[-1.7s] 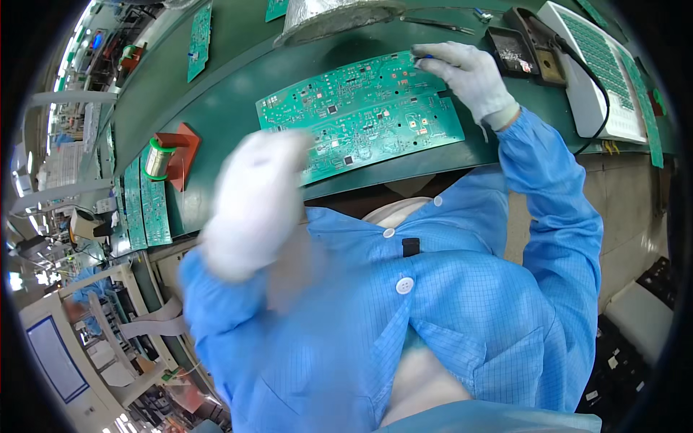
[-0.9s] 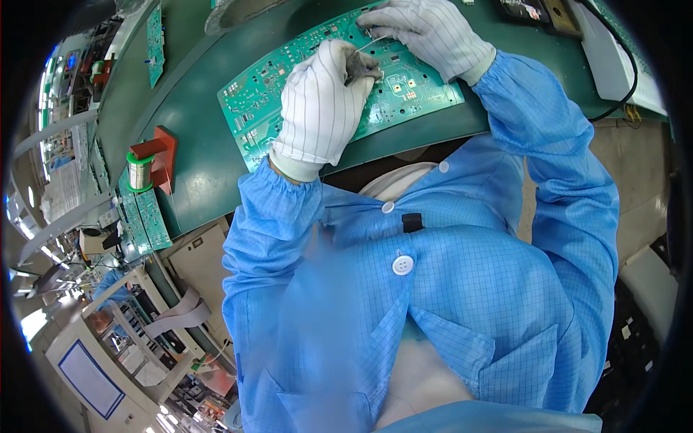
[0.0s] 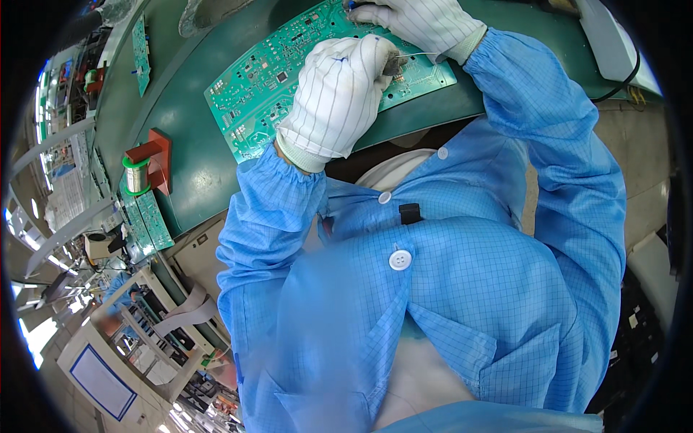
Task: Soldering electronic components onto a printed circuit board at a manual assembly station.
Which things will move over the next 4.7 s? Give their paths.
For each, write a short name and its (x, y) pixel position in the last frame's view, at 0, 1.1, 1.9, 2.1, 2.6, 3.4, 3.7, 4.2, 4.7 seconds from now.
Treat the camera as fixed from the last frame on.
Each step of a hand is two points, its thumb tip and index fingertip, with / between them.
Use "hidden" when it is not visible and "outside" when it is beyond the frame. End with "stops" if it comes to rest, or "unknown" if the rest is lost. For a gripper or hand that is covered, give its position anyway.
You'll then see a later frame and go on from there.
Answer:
black soldering iron: hidden hidden (460, 46) (460, 45) (457, 44) (463, 55) (467, 54) (483, 57) (473, 60)
rotary encoder with blue shaft: (351, 8) (367, 18) stops
rotary encoder with blue shaft: (396, 67) (396, 83) stops
thin solder wire: (412, 55) outside outside outside outside (358, 10) (366, 18) (368, 18) outside
left hand: (382, 72)/(389, 60) (251, 32)/(267, 34) outside outside outside (350, 10)/(310, 21) (365, 16)/(315, 27) (365, 22)/(325, 25) (365, 14)/(348, 10)

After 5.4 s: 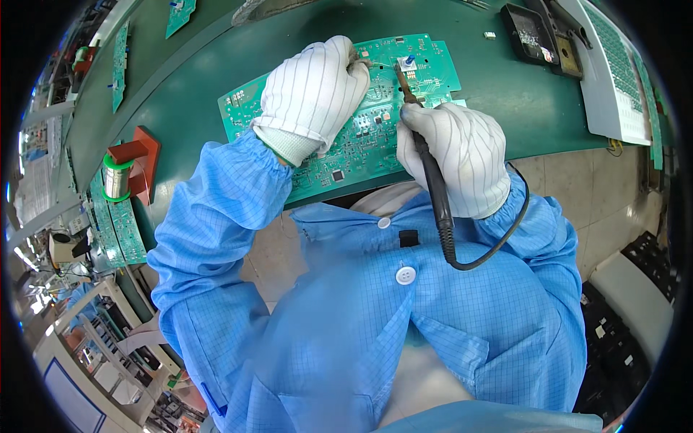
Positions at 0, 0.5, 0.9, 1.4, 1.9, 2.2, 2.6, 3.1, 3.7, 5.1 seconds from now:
black soldering iron: (424, 154) (420, 153) (424, 151) (425, 150) (417, 157) (431, 154) (510, 111) (506, 111) (501, 107) (499, 118)
thin solder wire: (376, 64) (378, 66) (382, 67) (386, 65) (400, 26) (404, 35) (369, 55) (378, 83) (381, 81) (388, 87)
left hand: (357, 64)/(341, 61) (361, 68)/(346, 61) (364, 73)/(352, 64) (370, 69)/(361, 59) (403, 43)/(362, 40) (415, 61)/(372, 48) (365, 72)/(358, 61) (365, 87)/(350, 86) (359, 75)/(348, 74) (363, 90)/(358, 82)
right hand: (412, 128)/(412, 115) (409, 122)/(409, 110) (410, 121)/(412, 109) (411, 123)/(412, 109) (409, 129)/(405, 113) (419, 132)/(421, 116) (487, 111)/(492, 96) (488, 109)/(492, 92) (486, 121)/(485, 105) (481, 130)/(481, 115)

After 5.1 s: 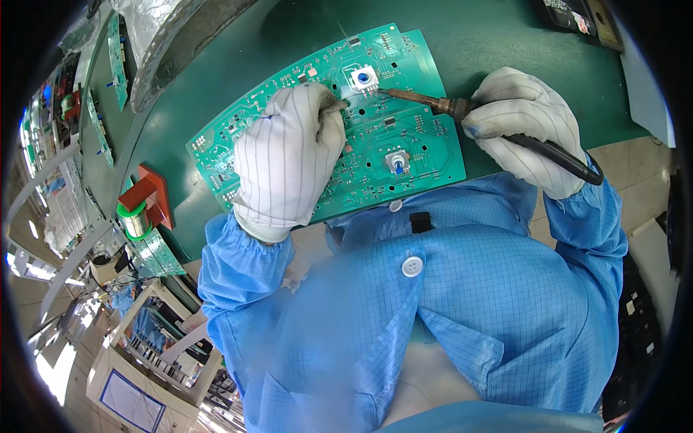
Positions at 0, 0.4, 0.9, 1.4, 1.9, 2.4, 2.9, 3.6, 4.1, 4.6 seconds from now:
green circuit board panel: (319, 128) (319, 128) (319, 128) (319, 128) (319, 128) (313, 68) (317, 50) stops
black soldering iron: (500, 127) (487, 136) (497, 132) (496, 132) (491, 134) (530, 111) (518, 143) (518, 138) stops
thin solder wire: (357, 96) (354, 96) (361, 91) (359, 90) (360, 90) (312, 2) (375, 43) (419, 54) (429, 52) (407, 33)
left hand: (328, 108)/(320, 101) (336, 106)/(323, 99) (344, 101)/(329, 99) (341, 99)/(327, 99) (349, 99)/(334, 96) (301, 41)/(299, 30) (342, 52)/(331, 41) (393, 38)/(369, 30) (406, 45)/(389, 34) (386, 42)/(359, 36)
right hand: (477, 142)/(474, 127) (474, 146)/(459, 130) (479, 144)/(466, 128) (476, 147)/(467, 131) (476, 148)/(463, 135) (498, 119)/(497, 95) (488, 134)/(503, 118) (490, 123)/(495, 109) stops

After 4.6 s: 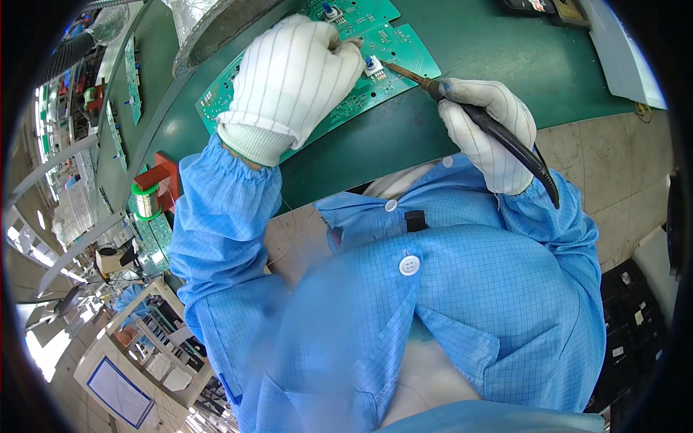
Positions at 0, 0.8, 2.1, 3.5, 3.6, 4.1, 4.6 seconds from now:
black soldering iron: (472, 111) (476, 111) (397, 135) (380, 132) (380, 131) (394, 136) (453, 72)
thin solder wire: (364, 40) (354, 47) (346, 65) (338, 19) (340, 23) (328, 29) (328, 79)
left hand: (347, 49)/(327, 46) (387, 60)/(332, 66) (327, 73)/(318, 69) (362, 35)/(315, 42) (357, 32)/(311, 45) (350, 61)/(326, 43) (313, 85)/(303, 90)
right hand: (445, 106)/(446, 88) (451, 108)/(451, 90) (387, 106)/(371, 100) (375, 110)/(358, 94) (374, 111)/(357, 94) (380, 110)/(370, 98) (433, 67)/(427, 51)

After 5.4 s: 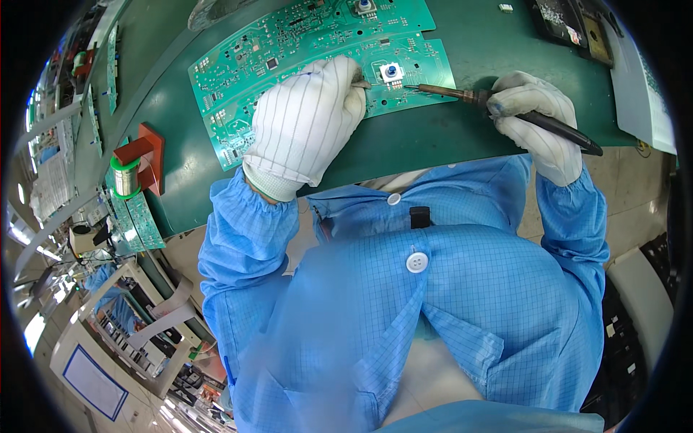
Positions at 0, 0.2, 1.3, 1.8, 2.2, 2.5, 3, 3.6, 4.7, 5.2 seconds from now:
black soldering iron: (515, 111) (517, 112) hidden (522, 135) (521, 138) (521, 138) (517, 142) (520, 142) (537, 134) (609, 74)
thin solder wire: (376, 84) (379, 84) (390, 92) (393, 88) (397, 89) (399, 87) (399, 87) (402, 86) (406, 81) (451, 86)
left hand: (354, 85)/(345, 80) (355, 84)/(346, 79) (361, 93)/(359, 87) (367, 90)/(364, 86) (373, 90)/(367, 85) (376, 90)/(369, 83) (377, 90)/(370, 83) (372, 89)/(373, 81) (382, 84)/(372, 79) (418, 84)/(420, 77)

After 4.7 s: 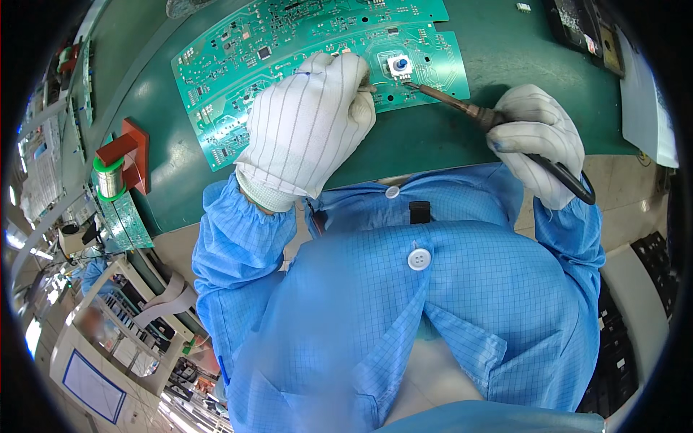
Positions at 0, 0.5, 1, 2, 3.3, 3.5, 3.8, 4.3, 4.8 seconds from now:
black soldering iron: (518, 143) (604, 82) (606, 85) (560, 62) (437, 62) (426, 55) (418, 46) (453, 17) outside
thin solder wire: (383, 83) (431, 89) (183, 61) (203, 24) hidden hidden hidden hidden hidden
left hand: (358, 87)/(348, 82) (396, 86)/(398, 80) (189, 84)/(181, 65) (200, 35)/(197, 31) (202, 18)/(203, 19) (199, 14)/(196, 17) (203, 11)/(200, 18) (193, 12)/(196, 23) (208, 17)/(205, 17)
right hand: (497, 153)/(492, 138) (596, 87)/(598, 71) (591, 78)/(599, 62) (546, 54)/(552, 37) (417, 59)/(408, 39) (405, 56)/(399, 36) (398, 51)/(395, 30) (445, 12)/outside (529, 3)/outside

